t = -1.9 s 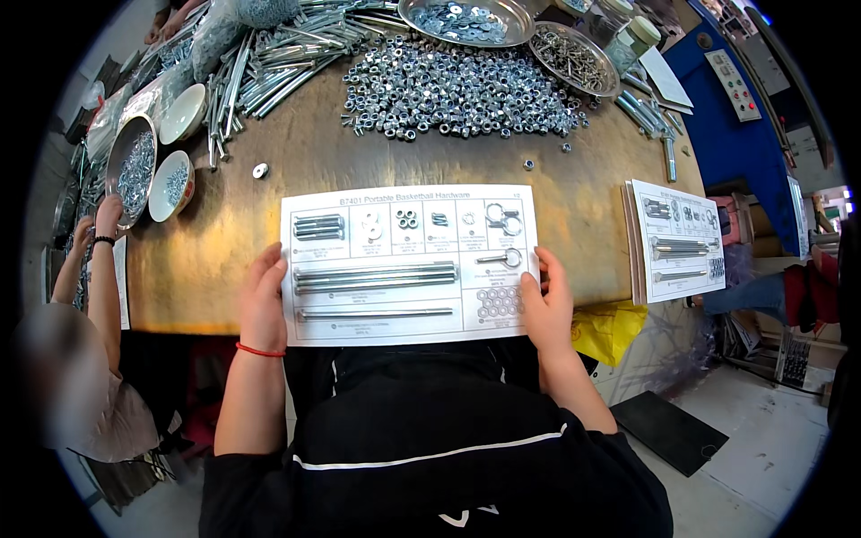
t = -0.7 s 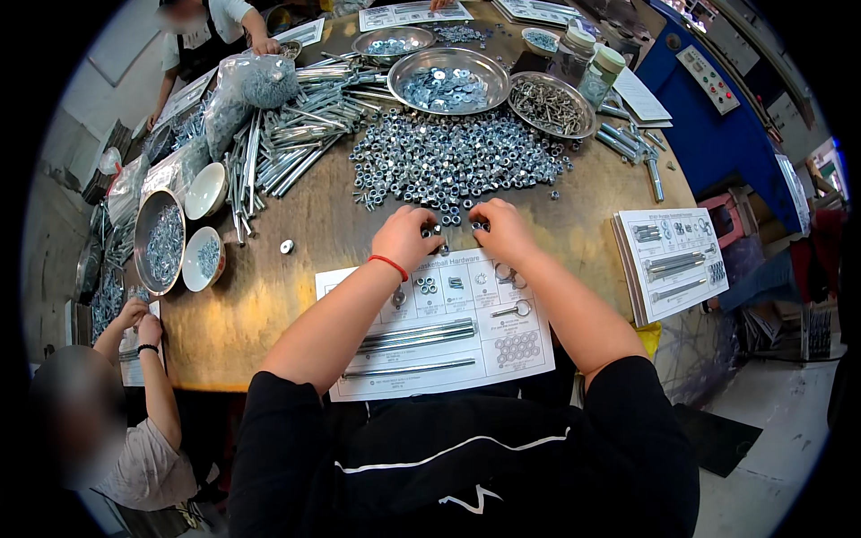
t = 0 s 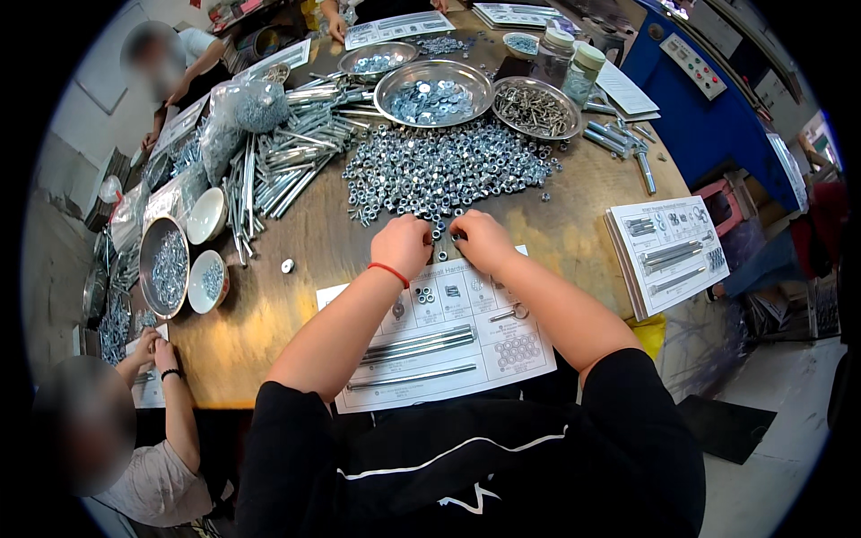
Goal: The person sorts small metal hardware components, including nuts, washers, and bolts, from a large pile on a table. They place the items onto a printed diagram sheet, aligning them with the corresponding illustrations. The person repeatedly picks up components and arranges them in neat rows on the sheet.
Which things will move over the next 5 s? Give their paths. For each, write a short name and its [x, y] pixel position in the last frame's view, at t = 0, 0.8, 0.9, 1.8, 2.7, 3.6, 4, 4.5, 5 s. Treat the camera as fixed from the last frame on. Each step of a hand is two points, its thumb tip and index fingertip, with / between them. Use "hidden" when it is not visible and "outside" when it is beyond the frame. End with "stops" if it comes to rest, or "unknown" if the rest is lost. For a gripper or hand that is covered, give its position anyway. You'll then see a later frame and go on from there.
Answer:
small bunch of lock nuts: [457, 235] [478, 230] [496, 241] [524, 339] stops
small bunch of lock nuts: [430, 238] [446, 228] [449, 228] [501, 345] stops
small bunch of lock nuts: hidden hidden hidden hidden [467, 241] [467, 234] [462, 229] [521, 276] [518, 354]
small bunch of lock nuts: hidden hidden hidden hidden [442, 251] [445, 223] [448, 219] [465, 320] [508, 355]
left hand: [428, 249]/[424, 244] [447, 239]/[441, 232] [449, 237]/[442, 228] [435, 273]/[421, 253] [449, 261]/[432, 251] [446, 244]/[443, 233] [449, 238]/[449, 234] [466, 329]/[462, 316] [504, 374]/[506, 360]
right hand: [458, 244]/[454, 234] [479, 237]/[476, 229] [493, 248]/[492, 239] [523, 284]/[518, 266] [469, 246]/[464, 236] [470, 241]/[467, 230] [465, 235]/[460, 226] [513, 280]/[510, 267] [528, 363]/[521, 357]

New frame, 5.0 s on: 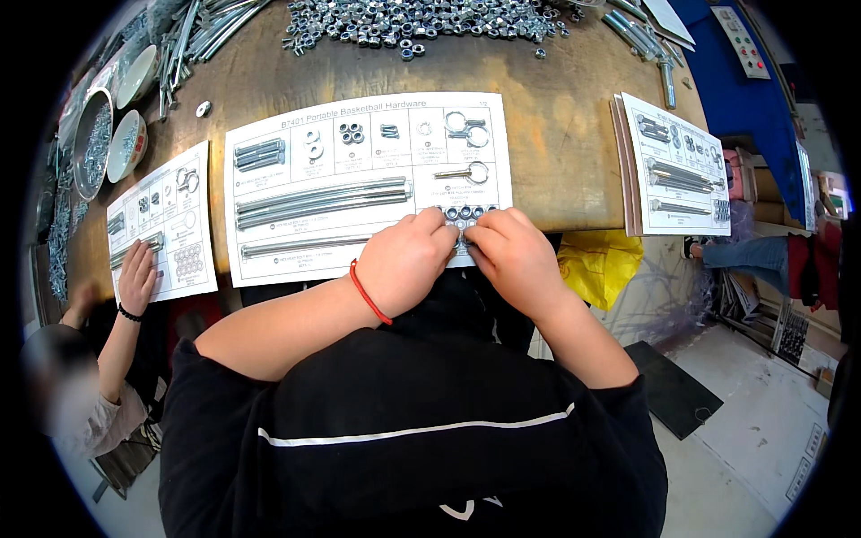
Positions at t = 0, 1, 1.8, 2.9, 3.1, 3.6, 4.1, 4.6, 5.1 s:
small bunch of lock nuts: [467, 231] [492, 242] [478, 226] [478, 226] [478, 226] [478, 226] [478, 226] [478, 226] hidden
small bunch of lock nuts: hidden hidden hidden [385, 64] [383, 66] [331, 117] [395, 214] [451, 251] [456, 248]
small bunch of lock nuts: hidden hidden hidden [448, 43] [436, 41] [446, 52] [441, 51] [480, 243] [492, 246]
left hand: [444, 256]/[450, 237] [446, 255]/[437, 240] [398, 84]/[383, 66] [387, 71]/[381, 64] [384, 74]/[377, 68] [339, 121]/[333, 116] [399, 227]/[392, 208] [450, 282]/[456, 267] [452, 261]/[451, 219]
right hand: [479, 248]/[470, 237] [498, 257]/[504, 235] [489, 122]/[492, 99] [444, 55]/[448, 44] [431, 54]/[436, 38] [445, 49]/[452, 47] [441, 54]/[442, 42] [489, 256]/[484, 240] [492, 257]/[505, 233]

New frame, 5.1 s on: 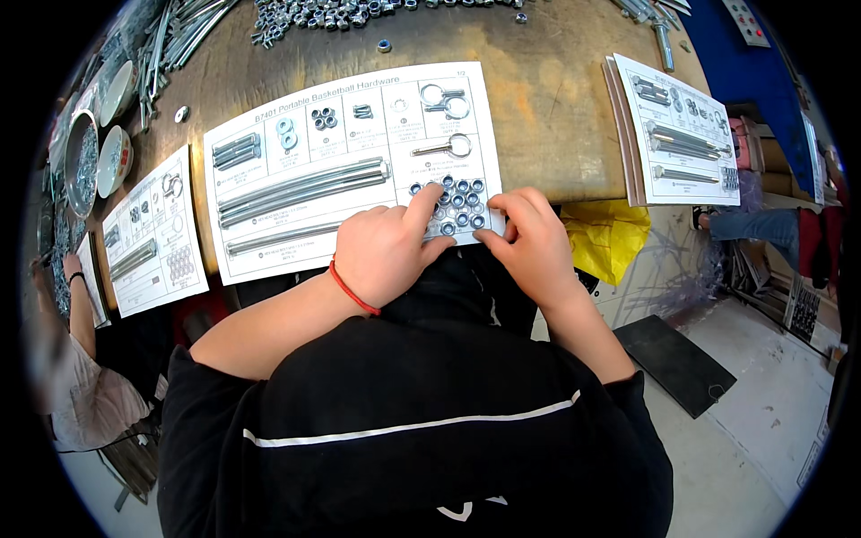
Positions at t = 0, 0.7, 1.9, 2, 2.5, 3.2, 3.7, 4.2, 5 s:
printed hardware diagram sheet: [351, 169] [351, 169] [351, 169] [351, 169] [351, 169] [351, 169] [346, 174] [357, 171] [662, 148]
small bunch of lock nuts: [443, 227] [431, 222] [431, 216] [432, 215] [427, 215] [441, 211] hidden hidden hidden
small bunch of lock nuts: [482, 223] [531, 238] [481, 215] [481, 214] [479, 211] [477, 208] hidden hidden hidden
left hand: [440, 242]/[434, 198] [430, 239]/[426, 195] [434, 232]/[430, 186] [434, 229]/[435, 179] [429, 231]/[431, 174] [440, 231]/[442, 179] [236, 222]/[213, 202] [182, 212]/[219, 186] [553, 69]/[587, 96]
right hand: [484, 234]/[495, 209] [516, 245]/[522, 233] [468, 229]/[488, 201] [470, 227]/[488, 194] [479, 226]/[474, 178] [472, 222]/[463, 178] [481, 209]/[497, 169] [533, 180]/[541, 152] [743, 186]/[744, 183]

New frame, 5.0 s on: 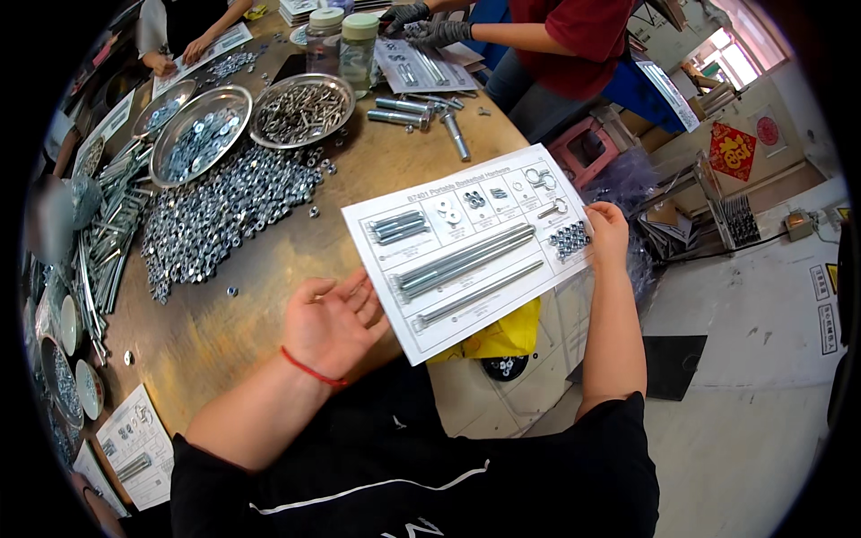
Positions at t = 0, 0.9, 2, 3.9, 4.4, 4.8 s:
printed hardware diagram sheet: [478, 247] [523, 204] [490, 216] stops
printed hardware diagram sheet: [139, 451] [139, 451] [179, 433] [245, 366] stops
flat metal washer: [128, 358] [128, 358] [128, 358] [120, 398] [223, 448] [236, 453]
left hand: [327, 279]/[371, 272] [311, 297]/[324, 275] [161, 494]/[164, 492] [111, 378]/[114, 385] [192, 419]/[220, 397] [195, 421]/[226, 399]
right hand: [586, 210]/[587, 206] [587, 161]/[593, 153] [195, 352]/[194, 333] [138, 238]/[143, 236] [230, 455]/[217, 445] [243, 459]/[234, 453]

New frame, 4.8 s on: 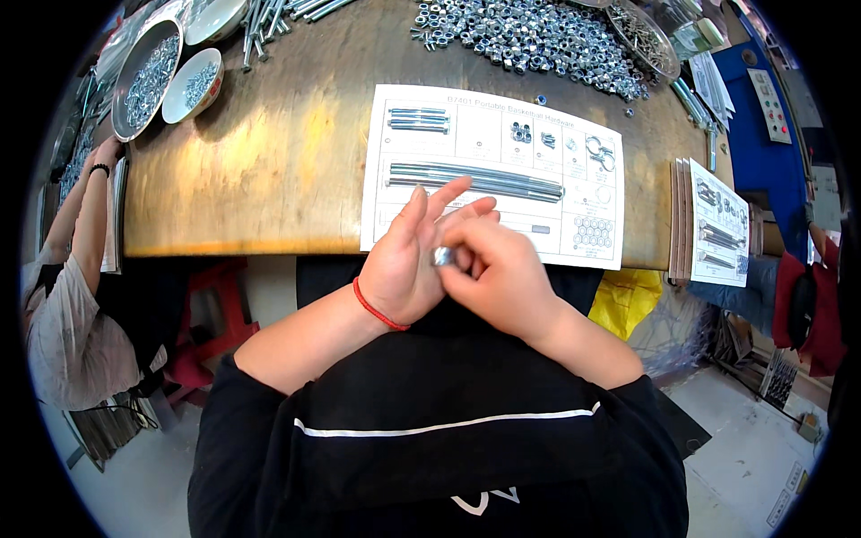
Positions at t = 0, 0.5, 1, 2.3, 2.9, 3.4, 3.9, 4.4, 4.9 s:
flat metal washer: [443, 256] [483, 274] [459, 243] [448, 229] [452, 176] hidden hidden hidden hidden
flat metal washer: [445, 256] [487, 271] [480, 174] [479, 120] stops
flat metal washer: hidden [484, 272] [459, 239] [499, 153] [481, 133] stops
left hand: [414, 182]/[475, 188] [485, 294]/[492, 268] [462, 264]/[471, 236] [456, 250]/[463, 223] [434, 163]/[449, 177] [421, 148]/[432, 166] [392, 71]/[386, 67] [338, 33]/[319, 37] [341, 35]/[322, 38]
right hand: [449, 268]/[453, 253] [499, 288]/[493, 260] [491, 196]/[491, 173] [498, 165]/[505, 153] [466, 177]/[475, 155] [484, 152]/[496, 138] outside [600, 87]/[602, 72] [645, 184]/[649, 171]

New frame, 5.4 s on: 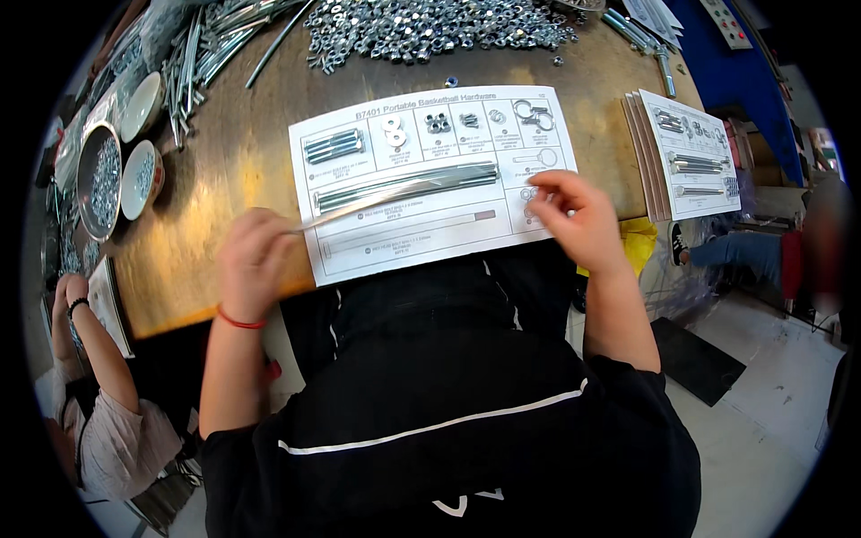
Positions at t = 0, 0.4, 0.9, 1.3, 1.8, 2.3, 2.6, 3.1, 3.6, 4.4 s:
printed hardware diagram sheet: [436, 183] [436, 183] [436, 183] [436, 183] [436, 183] [436, 183] [436, 183] [436, 178] [444, 183] [456, 183]
long steel bolt: [370, 204] [411, 228] stops
metal pin with pull ring: hidden hidden hidden hidden [573, 16] [533, 161] [535, 162] stops
left hand: [290, 236]/[287, 227] [332, 256]/[324, 241] [287, 255]/[281, 243] [286, 249]/[288, 250] [287, 243]/[288, 246] [271, 233]/[273, 237] [267, 239]/[271, 243] [288, 212]/[270, 191] [344, 173]/[330, 151] [474, 88]/[462, 74]
right hand: [531, 209]/[531, 185] [495, 222]/[496, 213] [544, 115]/[544, 108] [543, 0]/outside [577, 25]/[591, 34] [536, 173]/[534, 160] [531, 178]/[532, 167] [557, 159]/[566, 138] [568, 171]/[573, 153] [615, 257]/[617, 255]

